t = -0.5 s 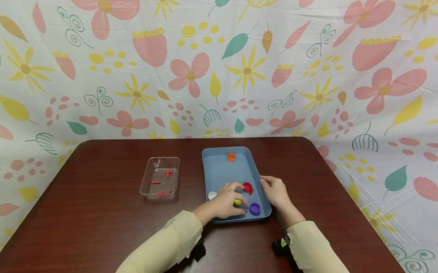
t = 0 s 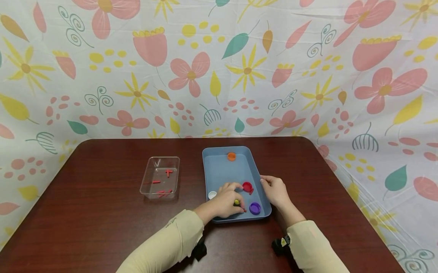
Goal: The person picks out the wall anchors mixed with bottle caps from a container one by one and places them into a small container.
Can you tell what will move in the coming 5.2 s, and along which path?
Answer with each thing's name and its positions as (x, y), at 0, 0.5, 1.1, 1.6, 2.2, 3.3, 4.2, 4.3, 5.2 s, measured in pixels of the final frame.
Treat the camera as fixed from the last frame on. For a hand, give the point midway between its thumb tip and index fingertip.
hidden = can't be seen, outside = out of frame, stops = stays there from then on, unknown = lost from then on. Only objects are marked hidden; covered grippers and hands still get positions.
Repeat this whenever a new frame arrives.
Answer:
red wall anchor: (244, 210) (244, 207) (244, 195) (239, 188) (229, 182) (205, 170) (177, 162) (173, 162) hidden
left hand: (251, 211) (251, 207) (253, 197) (248, 190) (237, 183) (212, 172) (184, 165) (180, 165) (179, 164)

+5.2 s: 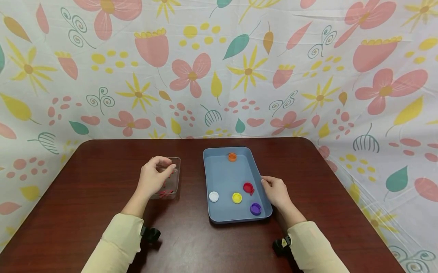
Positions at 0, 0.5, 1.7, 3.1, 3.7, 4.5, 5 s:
left hand: (180, 164) (192, 165) (223, 172) (258, 190) (263, 192) (260, 193) (259, 194)

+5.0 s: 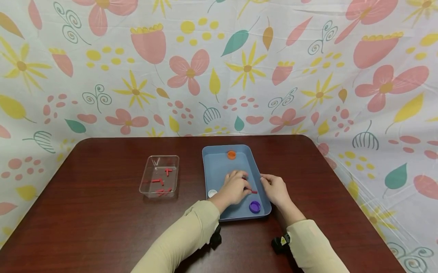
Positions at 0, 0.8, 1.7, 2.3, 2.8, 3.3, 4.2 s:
red wall anchor: (253, 192) (251, 183) (247, 179) (238, 175) (228, 173) (215, 168) (180, 164)
left hand: (258, 192) (258, 184) (253, 180) (243, 177) (234, 175) (220, 170) (185, 166)

